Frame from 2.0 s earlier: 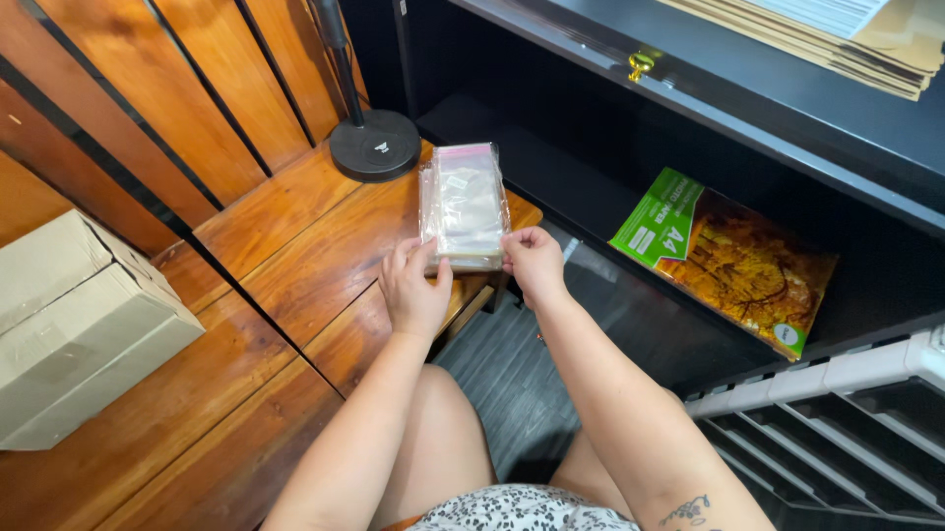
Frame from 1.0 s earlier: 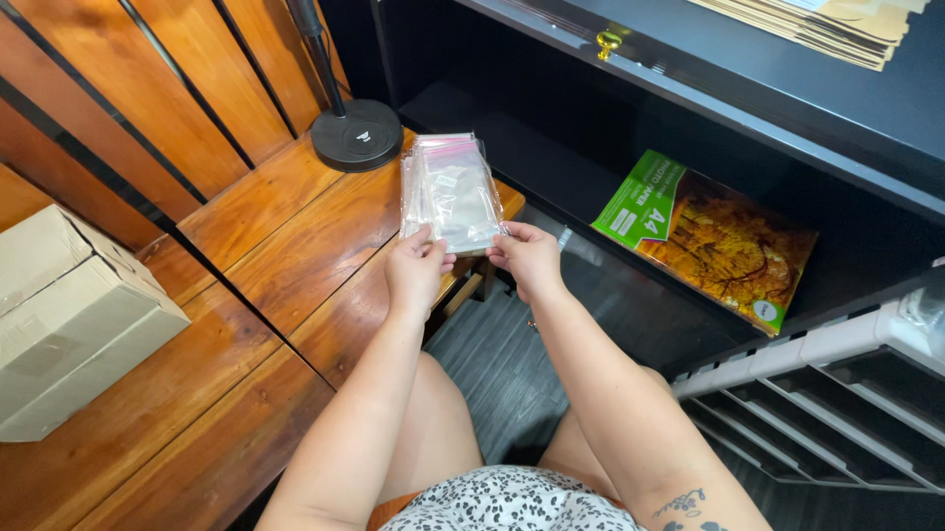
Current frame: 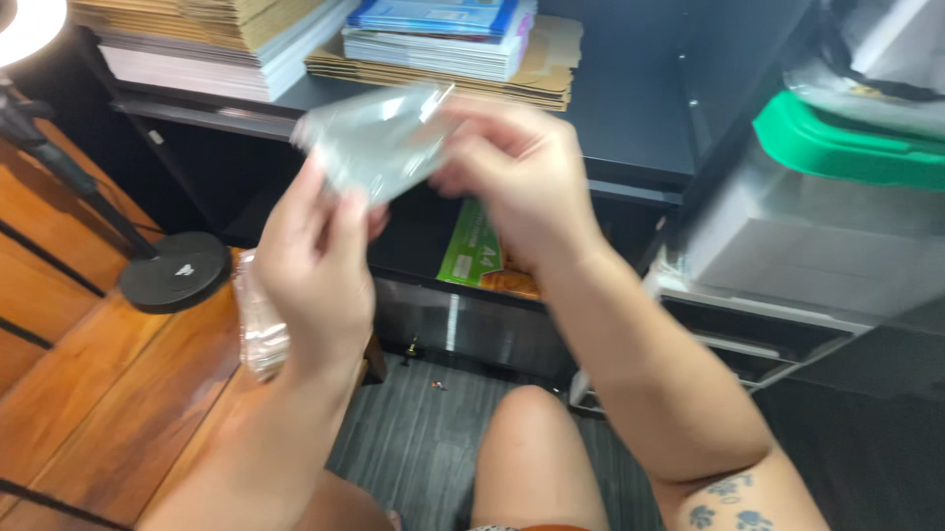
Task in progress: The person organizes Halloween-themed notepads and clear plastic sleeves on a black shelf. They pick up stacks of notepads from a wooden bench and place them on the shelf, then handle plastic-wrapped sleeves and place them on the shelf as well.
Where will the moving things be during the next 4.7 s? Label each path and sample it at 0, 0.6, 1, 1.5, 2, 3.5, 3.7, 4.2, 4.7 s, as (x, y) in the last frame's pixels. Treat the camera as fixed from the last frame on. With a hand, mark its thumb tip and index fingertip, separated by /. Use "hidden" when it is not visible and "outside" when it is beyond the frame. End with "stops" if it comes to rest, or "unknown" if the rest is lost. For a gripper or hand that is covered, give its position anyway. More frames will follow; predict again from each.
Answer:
pack of clear plastic sleeves with pink strip: (376, 142) (626, 151) (641, 149) (648, 129) (646, 123) (621, 129) stops
pack of clear plastic sleeves with pink strip: (260, 310) (260, 310) (260, 310) (260, 310) (260, 310) (260, 310) (260, 310) (260, 310) (275, 298)
left hand: (356, 191)/(319, 158) (587, 186)/(575, 162) (611, 197)/(596, 166) (614, 168)/(610, 150) (610, 161)/(608, 146) (248, 369)/(242, 364) (248, 369)/(241, 362) (272, 372)/(250, 353) (275, 374)/(251, 354)
right hand: (451, 144)/(442, 115) (667, 195)/(678, 179) (679, 202)/(682, 185) (686, 179)/(687, 168) (680, 173)/(678, 161) (401, 288)/(396, 283) (360, 309)/(355, 302) (321, 324)/(332, 316) (321, 329)/(330, 317)

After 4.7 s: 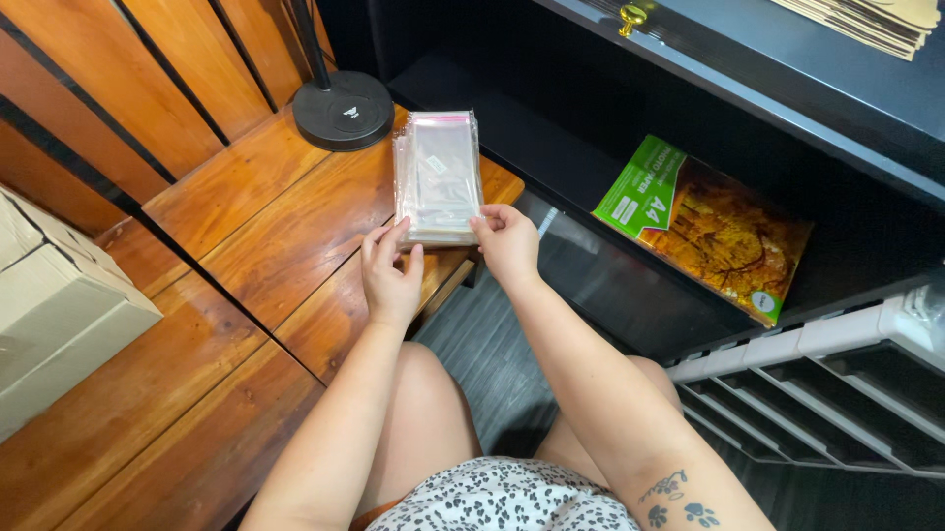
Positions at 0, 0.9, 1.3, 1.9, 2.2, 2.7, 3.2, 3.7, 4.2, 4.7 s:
pack of clear plastic sleeves with pink strip: (443, 173) (452, 186) (449, 185) (449, 185) (448, 185) (445, 189) (446, 192) (479, 131) (772, 47) outside
left hand: (418, 248)/(405, 221) (430, 242)/(411, 223) (431, 234)/(405, 220) (433, 235)/(410, 219) (434, 237)/(411, 220) (432, 239)/(410, 220) (431, 242)/(411, 218) (469, 216)/(444, 175) (774, 178)/(745, 78) outside
right hand: (473, 220)/(482, 212) (490, 230)/(497, 222) (477, 234)/(486, 224) (478, 238)/(487, 224) (479, 238)/(486, 223) (479, 236)/(485, 219) (480, 238)/(488, 220) (533, 211)/(543, 179) (852, 163)/(882, 121) outside

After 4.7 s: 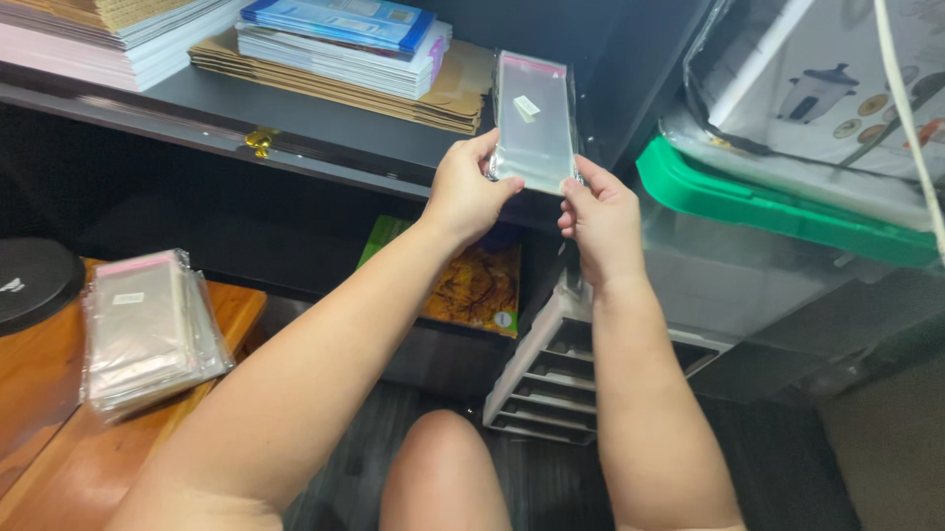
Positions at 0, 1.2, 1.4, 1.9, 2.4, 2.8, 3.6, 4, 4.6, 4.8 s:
pack of clear plastic sleeves with pink strip: (533, 122) (545, 146) (543, 146) (545, 144) (541, 152) stops
left hand: (530, 183)/(503, 129) (530, 184)/(523, 167) (528, 184)/(524, 168) (527, 181)/(526, 169) (487, 226)/(494, 199) (284, 336)/(288, 322) (101, 402)/(72, 380) (116, 393)/(90, 377) (106, 398)/(97, 392) (106, 402)/(95, 395)
right hand: (566, 181)/(572, 161) (571, 198)/(572, 187) (569, 198)/(571, 189) (567, 197)/(568, 190) (538, 221)/(556, 194) (403, 281)/(402, 279) (192, 376)/(185, 352) (172, 374)/(173, 351) (180, 371)/(178, 362) (184, 371)/(181, 365)

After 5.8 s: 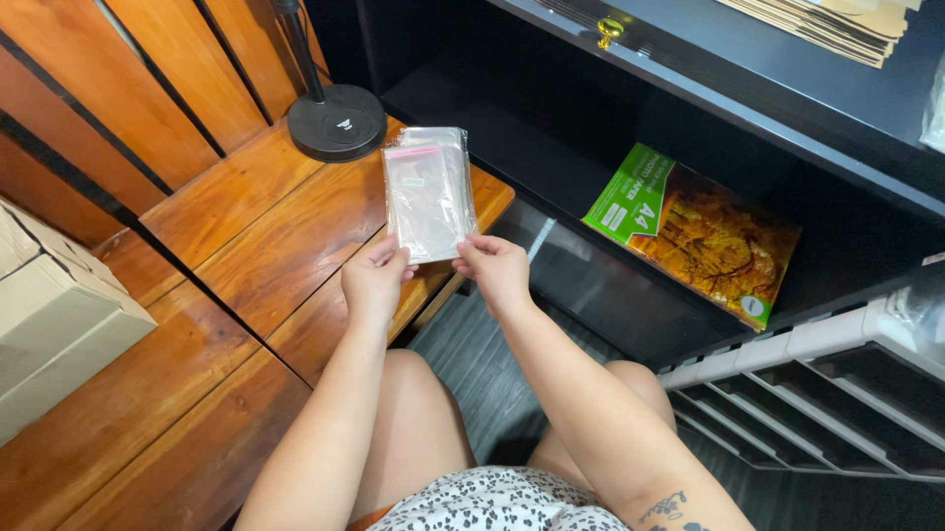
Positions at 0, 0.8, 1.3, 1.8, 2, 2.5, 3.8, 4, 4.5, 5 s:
pack of clear plastic sleeves with pink strip: (424, 204) (422, 203) (426, 205) (437, 166) (503, 128) outside outside outside outside outside
left hand: (406, 248)/(393, 236) (409, 240)/(392, 228) (415, 243)/(396, 222) (427, 230)/(404, 194) (498, 223)/(464, 160) (867, 185)/(853, 55) outside outside outside (914, 183)/(922, 115)
right hand: (460, 243)/(467, 238) (465, 239)/(470, 226) (464, 240)/(471, 226) (487, 225)/(493, 198) (559, 208)/(569, 172) outside outside outside outside outside

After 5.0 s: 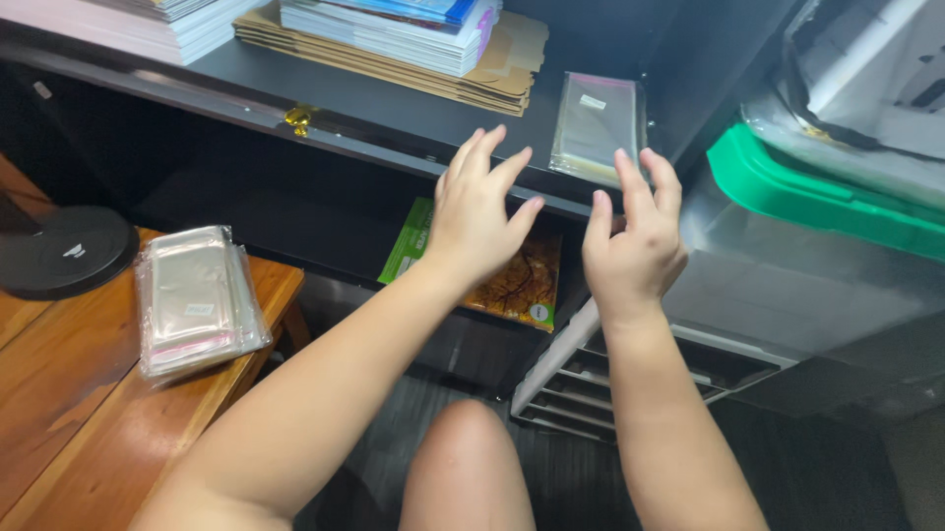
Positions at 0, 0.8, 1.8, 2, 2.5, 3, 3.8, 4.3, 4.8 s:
left hand: (536, 206)/(524, 157) (169, 366)/(151, 351) (189, 365)/(155, 337) (188, 365)/(157, 338) (184, 366)/(156, 342) (178, 364)/(161, 347) (168, 369)/(151, 359) (166, 372)/(148, 363) (179, 372)/(154, 356)
right hand: (603, 196)/(617, 156) (314, 298)/(308, 290) (206, 362)/(210, 329) (206, 362)/(211, 329) (204, 364)/(210, 332) (207, 356)/(212, 333) (213, 359)/(214, 343) (217, 354)/(244, 325) (227, 355)/(244, 331)

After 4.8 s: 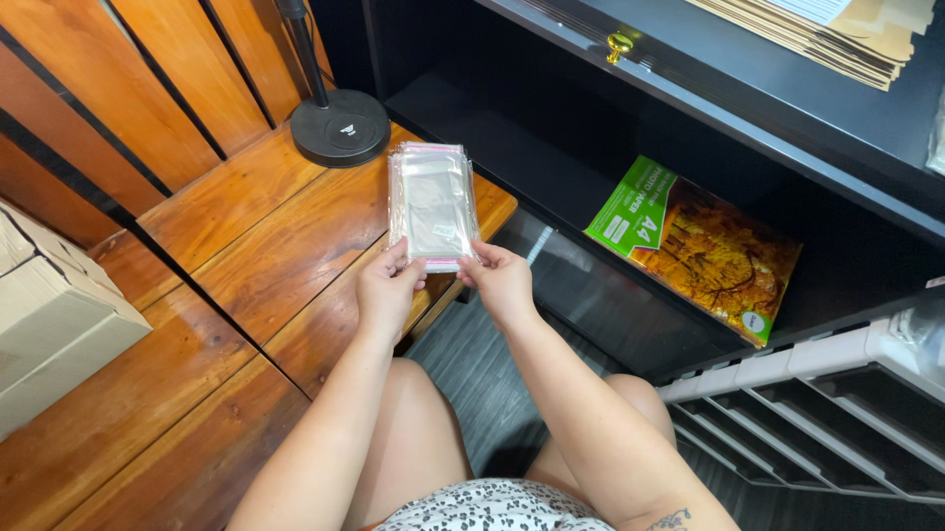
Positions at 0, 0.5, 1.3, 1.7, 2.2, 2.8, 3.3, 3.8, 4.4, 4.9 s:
pack of clear plastic sleeves with pink strip: (434, 212) (438, 216) (492, 166) (774, 87) outside outside outside outside outside outside
left hand: (421, 261)/(401, 240) (421, 256)/(403, 239) (487, 257)/(460, 201) (711, 202)/(701, 132) outside outside outside outside outside (579, 217)/(593, 196)
right hand: (462, 259)/(473, 242) (464, 263)/(474, 243) (542, 244)/(558, 207) (800, 207)/(842, 163) outside outside outside outside outside (707, 223)/(705, 210)

